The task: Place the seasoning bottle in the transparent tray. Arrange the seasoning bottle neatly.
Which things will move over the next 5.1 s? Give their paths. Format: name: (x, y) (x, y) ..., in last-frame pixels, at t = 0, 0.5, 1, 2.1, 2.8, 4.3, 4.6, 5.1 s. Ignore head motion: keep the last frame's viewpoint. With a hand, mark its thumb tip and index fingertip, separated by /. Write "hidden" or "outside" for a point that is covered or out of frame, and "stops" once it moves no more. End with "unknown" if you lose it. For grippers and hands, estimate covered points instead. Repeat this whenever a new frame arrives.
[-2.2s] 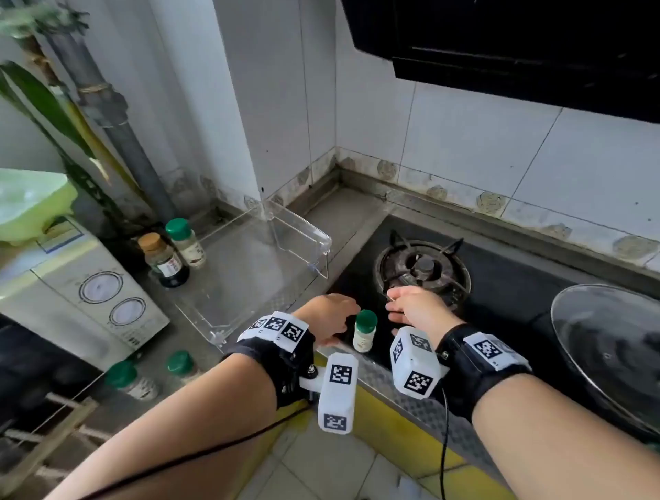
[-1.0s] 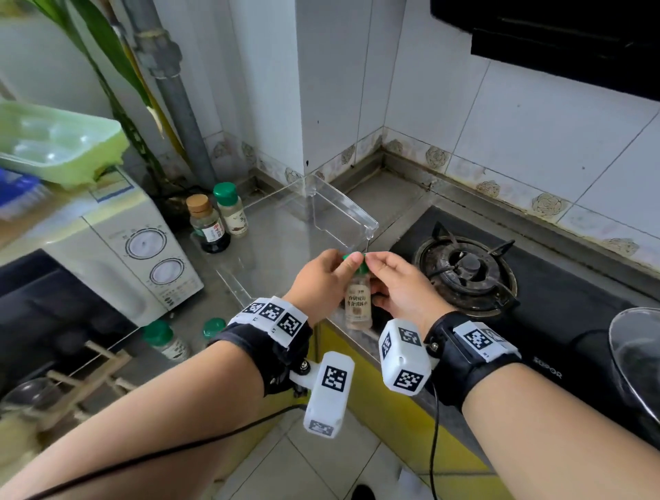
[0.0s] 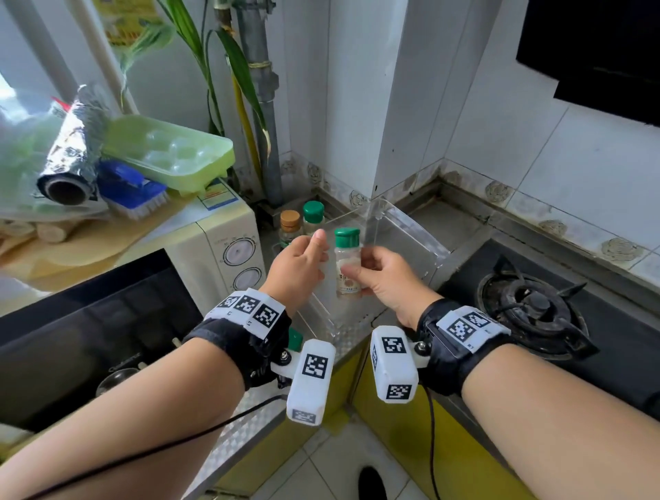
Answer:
green-capped bottle of pale seasoning: (348, 261) (346, 220) (333, 219) stops
green-capped bottle of orange seasoning: (294, 340) (294, 340) (294, 340) (294, 340) (279, 308) (305, 285) (295, 283) (309, 259)
green-capped seasoning bottle with black-and-white label: (239, 345) (239, 345) (239, 345) (239, 345) (239, 345) (249, 337) (264, 312) (280, 268)
left hand: (318, 227)/(328, 244) (320, 228)/(321, 236) (305, 210)/(314, 213) (292, 346)/(294, 311) (278, 279)/(276, 272) (254, 337)/(244, 316) (270, 300)/(262, 291) (286, 242)/(291, 237)
right hand: (341, 265)/(346, 254) (338, 230)/(343, 215) (328, 229)/(329, 213) (292, 258)/(291, 262) (292, 280)/(292, 278) (300, 285)/(301, 280) (290, 285)/(292, 278) (303, 263)/(305, 255)

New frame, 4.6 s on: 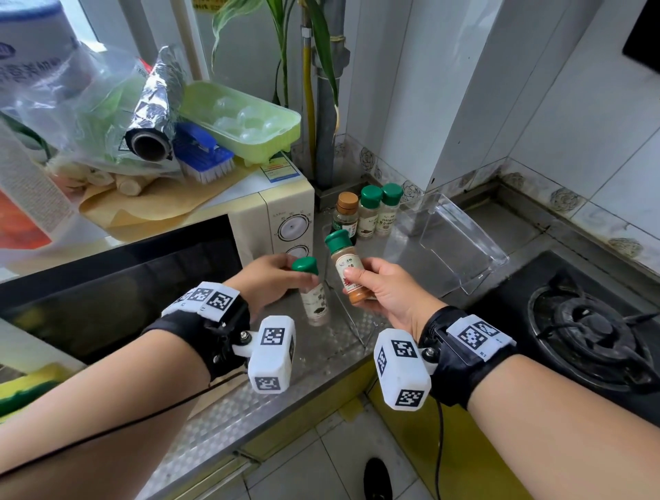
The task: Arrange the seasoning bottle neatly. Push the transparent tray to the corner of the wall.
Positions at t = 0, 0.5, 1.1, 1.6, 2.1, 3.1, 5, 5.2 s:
green-capped bottle of orange seasoning: (348, 267) (368, 243) (424, 211) (412, 204) (407, 205) stops
green-capped seasoning bottle with black-and-white label: (311, 291) (340, 248) (404, 213) (398, 212) (401, 211) (444, 195) (422, 202) (422, 202)
left hand: (320, 280)/(312, 270) (347, 224)/(351, 220) (406, 200)/(406, 192) (399, 203)/(395, 189) (402, 202)/(397, 188) (406, 155)/(403, 149) (365, 256)/(358, 267) (366, 253)/(344, 266)
right hand: (345, 268)/(344, 261) (362, 248)/(363, 240) (416, 220)/(418, 206) (405, 214)/(405, 197) (407, 221)/(408, 199) (433, 208)/(436, 198) (479, 236)/(481, 231) (477, 231)/(476, 226)

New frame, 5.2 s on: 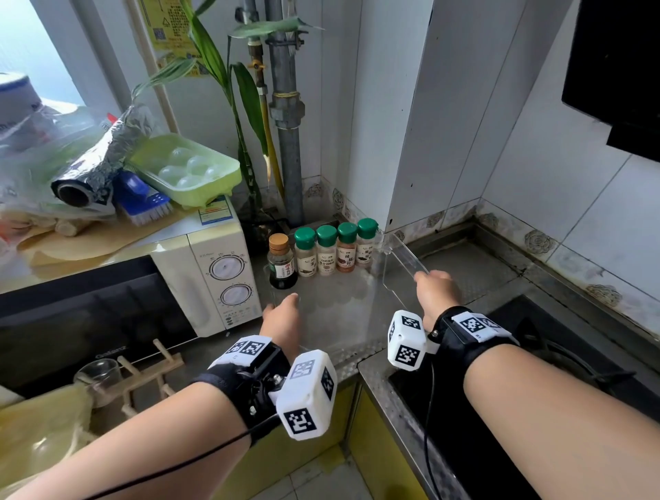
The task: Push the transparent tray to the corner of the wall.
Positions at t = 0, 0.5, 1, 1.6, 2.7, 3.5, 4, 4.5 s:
green-capped bottle of pale seasoning: (326, 250) (317, 244) (309, 233) (300, 217) (295, 208) stops
green-capped bottle of orange seasoning: (346, 247) (336, 240) (328, 229) (317, 214) (311, 207) stops
green-capped seasoning bottle with black-and-white label: (365, 243) (355, 235) (345, 225) (334, 209) (328, 202) stops
transparent plastic tray: (342, 295) (336, 285) (329, 270) (319, 247) stops
left hand: (293, 295)/(280, 307) (283, 288)/(269, 296) (274, 278)/(260, 287) (273, 266)/(262, 278) (286, 298)/(292, 308) (269, 299)/(273, 298) (271, 301)/(274, 301) (274, 299)/(278, 303)
right hand: (416, 274)/(423, 269) (407, 266)/(415, 272) (398, 253)/(404, 266) (386, 233)/(396, 243) (377, 263)/(374, 267) (366, 259)/(363, 262) (368, 257)/(366, 259) (370, 259)/(367, 265)

